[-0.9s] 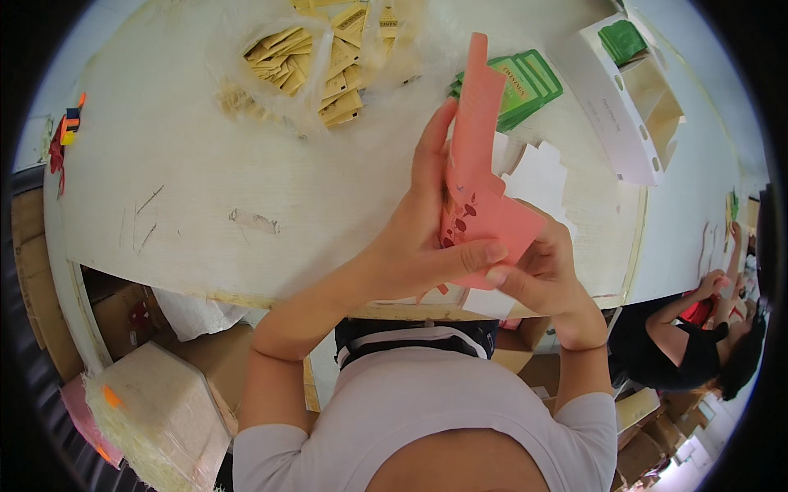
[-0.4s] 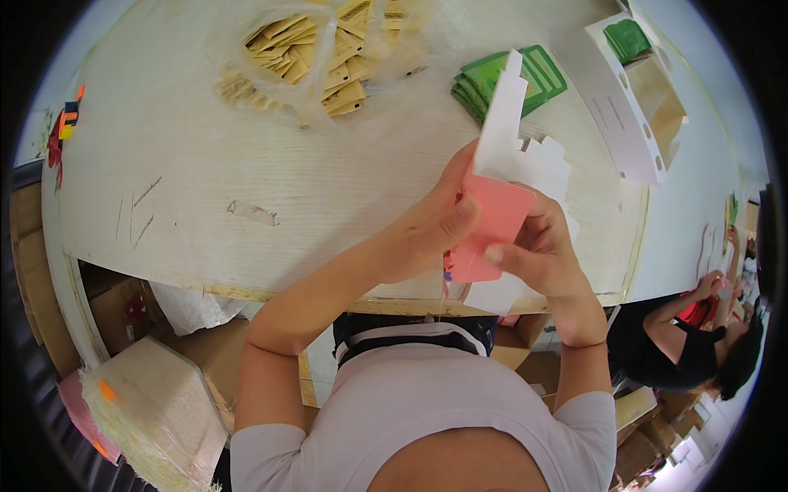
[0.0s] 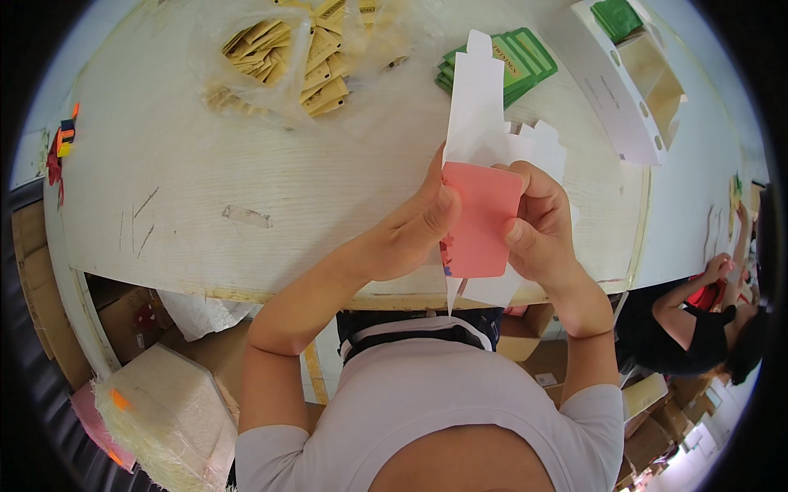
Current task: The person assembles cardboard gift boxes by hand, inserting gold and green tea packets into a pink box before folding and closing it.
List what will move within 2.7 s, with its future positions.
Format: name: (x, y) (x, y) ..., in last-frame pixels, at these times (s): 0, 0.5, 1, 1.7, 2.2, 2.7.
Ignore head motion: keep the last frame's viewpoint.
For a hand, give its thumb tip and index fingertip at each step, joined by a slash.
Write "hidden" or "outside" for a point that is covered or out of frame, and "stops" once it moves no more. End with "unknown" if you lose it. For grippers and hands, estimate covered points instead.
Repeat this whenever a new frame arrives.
pink and white cardboard box blank: (474, 184) (472, 186) (479, 195) (453, 188) (459, 165) (446, 151)
left hand: (442, 186)/(492, 187) (457, 194)/(470, 135) (459, 222)/(499, 195) (454, 213)/(496, 175) (436, 209)/(448, 166) (439, 215)/(445, 151)
right hand: (503, 230)/(497, 206) (494, 236)/(486, 211) (480, 267)/(503, 155) (446, 278)/(443, 161) (475, 235)/(498, 128) (485, 174)/(504, 155)

